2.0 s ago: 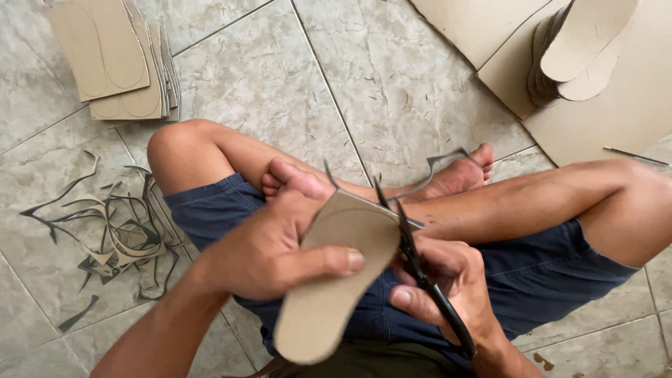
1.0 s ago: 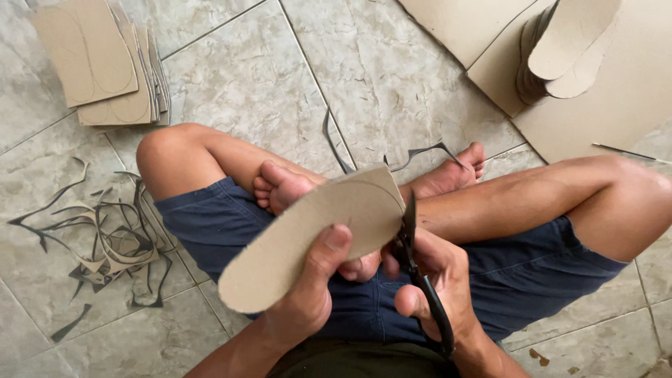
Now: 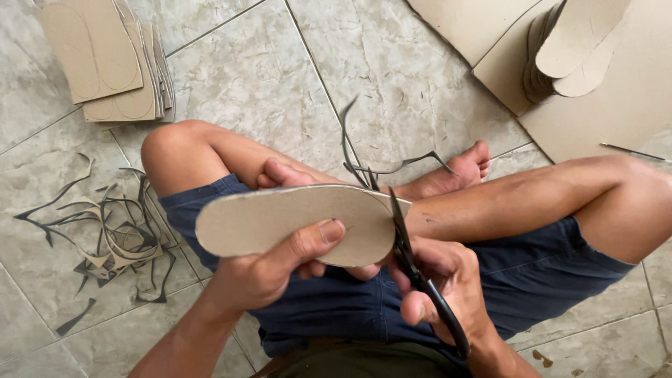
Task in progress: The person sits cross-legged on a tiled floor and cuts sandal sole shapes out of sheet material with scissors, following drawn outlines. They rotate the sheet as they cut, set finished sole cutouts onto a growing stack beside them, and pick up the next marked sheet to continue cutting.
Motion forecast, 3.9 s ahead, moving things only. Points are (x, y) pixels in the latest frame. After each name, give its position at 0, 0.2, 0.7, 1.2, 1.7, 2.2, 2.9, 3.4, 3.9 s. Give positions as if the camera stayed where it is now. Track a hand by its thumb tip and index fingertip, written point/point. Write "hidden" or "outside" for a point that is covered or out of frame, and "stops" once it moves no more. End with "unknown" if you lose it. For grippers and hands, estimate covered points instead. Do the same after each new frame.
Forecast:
black scissors: (412, 268) (411, 269) (408, 268) (433, 254) (456, 217) (465, 200) (441, 201) (431, 198) (422, 200)
tan sole cutout with dark underside: (302, 224) (303, 230) (290, 211) (286, 218) (387, 211) (380, 181) (376, 175) (376, 184) (382, 198)
left hand: (331, 225)/(350, 232) (339, 230)/(356, 229) (321, 228)/(331, 216) (308, 234)/(315, 207) (341, 195)/(356, 163) (365, 202)/(376, 186) (363, 198)/(376, 179) (350, 184)/(366, 155) (363, 184)/(367, 164)
right hand: (411, 311)/(397, 275) (417, 314)/(396, 270) (415, 324)/(401, 280) (411, 284)/(420, 273) (406, 240)/(407, 222) (425, 220)/(416, 204) (403, 217)/(399, 208) (409, 229)/(388, 219) (407, 222)/(396, 201)

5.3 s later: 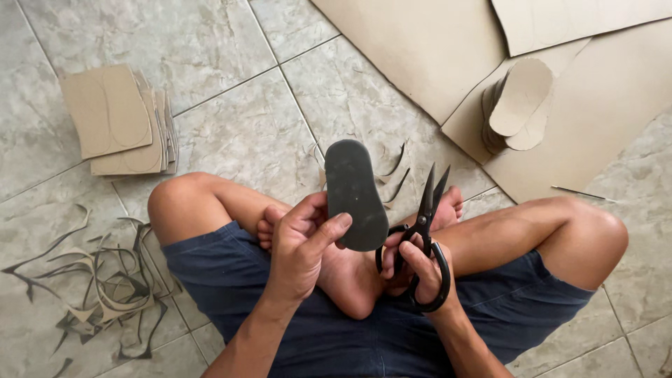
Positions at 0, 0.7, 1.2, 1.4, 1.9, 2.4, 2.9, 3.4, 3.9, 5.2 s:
black scissors: (422, 231) (417, 233) (427, 235) (426, 245) (430, 242) (419, 242) (401, 258) (409, 250) (607, 157) (443, 165)
tan sole cutout with dark underside: (354, 195) (357, 211) (363, 247) (361, 247) (352, 220) (372, 242) (356, 245) (357, 247) (568, 115) (510, 114)
left hand: (344, 221)/(345, 199) (345, 230)/(350, 213) (343, 253)/(356, 248) (348, 255)/(363, 252) (345, 242)/(347, 223) (347, 234)/(367, 219) (346, 237)/(353, 227) (348, 236)/(354, 233) (380, 229)/(381, 199) (95, 252)/(46, 244)
right hand: (405, 245)/(389, 242) (397, 252)/(382, 247) (408, 248)/(385, 240) (397, 275)/(387, 259) (408, 262)/(394, 253) (406, 270)/(394, 258) (386, 276)/(390, 256) (397, 259)/(393, 264) (565, 158)/(559, 166) (436, 181)/(450, 167)

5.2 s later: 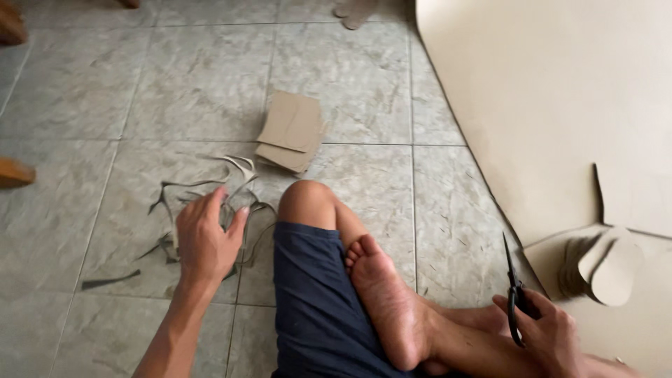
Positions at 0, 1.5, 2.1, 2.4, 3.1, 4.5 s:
black scissors: (514, 292) (468, 318) (440, 300) (451, 296) (458, 294) (452, 297)
stack of marked tan sheets: (291, 129) (291, 129) (291, 129) (291, 129) (298, 142) (288, 201)
pile of thin offcut strips: (205, 218) (205, 218) (205, 218) (192, 245) (168, 239) (168, 239)
left hand: (244, 209)/(224, 188) (358, 295)/(348, 255) (257, 132)/(237, 120) (276, 227)/(267, 201) (302, 146)/(293, 146) (280, 225)/(257, 207)
right hand: (503, 303)/(519, 298) (465, 317)/(447, 330) (432, 297)/(419, 305) (445, 292)/(430, 301) (451, 286)/(435, 291) (440, 299)/(433, 300)

